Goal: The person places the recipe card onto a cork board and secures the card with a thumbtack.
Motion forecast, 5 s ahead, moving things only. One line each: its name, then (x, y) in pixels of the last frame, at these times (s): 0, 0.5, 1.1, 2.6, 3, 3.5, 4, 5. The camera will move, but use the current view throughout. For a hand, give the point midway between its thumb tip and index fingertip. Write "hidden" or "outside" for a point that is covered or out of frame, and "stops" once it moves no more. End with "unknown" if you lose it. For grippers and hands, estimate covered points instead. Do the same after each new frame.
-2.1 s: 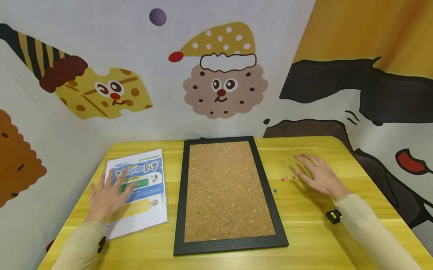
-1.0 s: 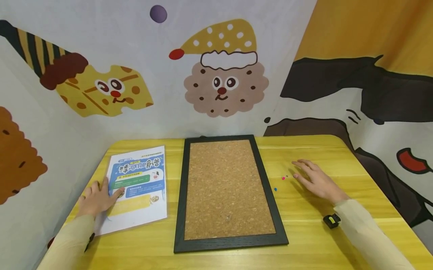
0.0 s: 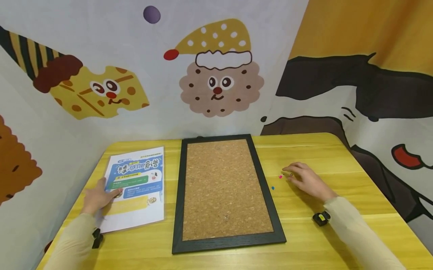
laminated recipe card: (133, 187) (132, 188) (132, 188) (149, 176) (163, 177) (178, 178) (197, 179) (218, 181)
pink thumbtack: (280, 177) (281, 177) (280, 176) (266, 158) (263, 151) (255, 149) (246, 143) (233, 138)
left hand: (111, 185) (106, 183) (102, 180) (119, 164) (132, 166) (148, 167) (167, 168) (190, 174)
right hand: (287, 175) (282, 177) (281, 176) (267, 158) (263, 153) (256, 150) (246, 145) (233, 142)

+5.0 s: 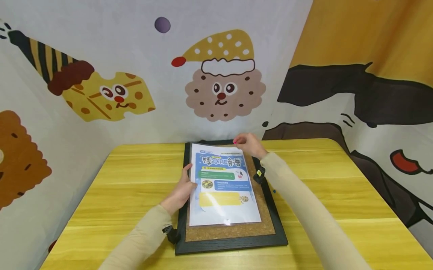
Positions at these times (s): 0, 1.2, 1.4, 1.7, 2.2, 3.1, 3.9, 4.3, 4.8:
pink thumbtack: (235, 142) (242, 143) stops
right hand: (235, 145) (243, 146) stops

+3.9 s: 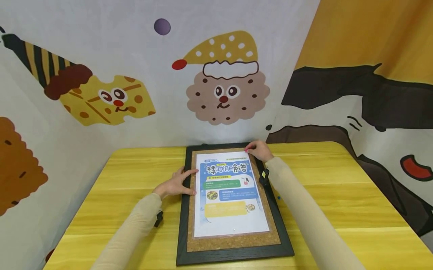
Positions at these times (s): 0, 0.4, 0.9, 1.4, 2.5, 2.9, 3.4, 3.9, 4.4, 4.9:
right hand: (247, 150) (248, 150) (248, 150) (248, 151) (248, 152) (248, 153) (254, 156) (266, 162) (278, 169) (287, 178)

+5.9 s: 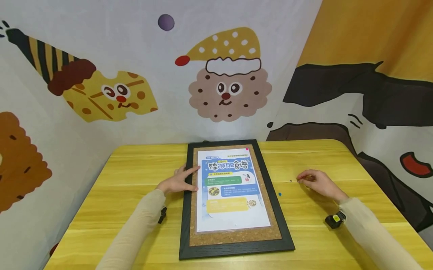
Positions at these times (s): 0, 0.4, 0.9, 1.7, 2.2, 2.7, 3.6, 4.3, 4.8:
small dark thumbtack: (298, 181) (298, 181) (298, 181) (294, 177) (289, 171) (281, 172) (262, 171) (252, 168) (242, 168)
right hand: (301, 180) (300, 181) (300, 181) (298, 176) (291, 172) (284, 172) (264, 171) (251, 170) (243, 169)

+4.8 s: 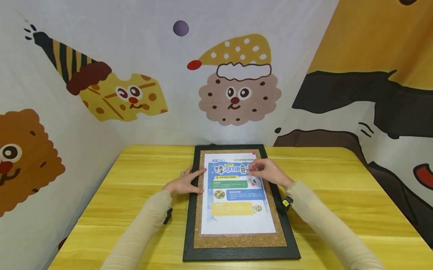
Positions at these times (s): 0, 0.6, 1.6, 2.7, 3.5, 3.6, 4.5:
small dark thumbtack: (249, 172) (240, 169) (224, 164) (210, 156) (207, 154) stops
right hand: (249, 173) (240, 171) (224, 165) (211, 158) (207, 154) stops

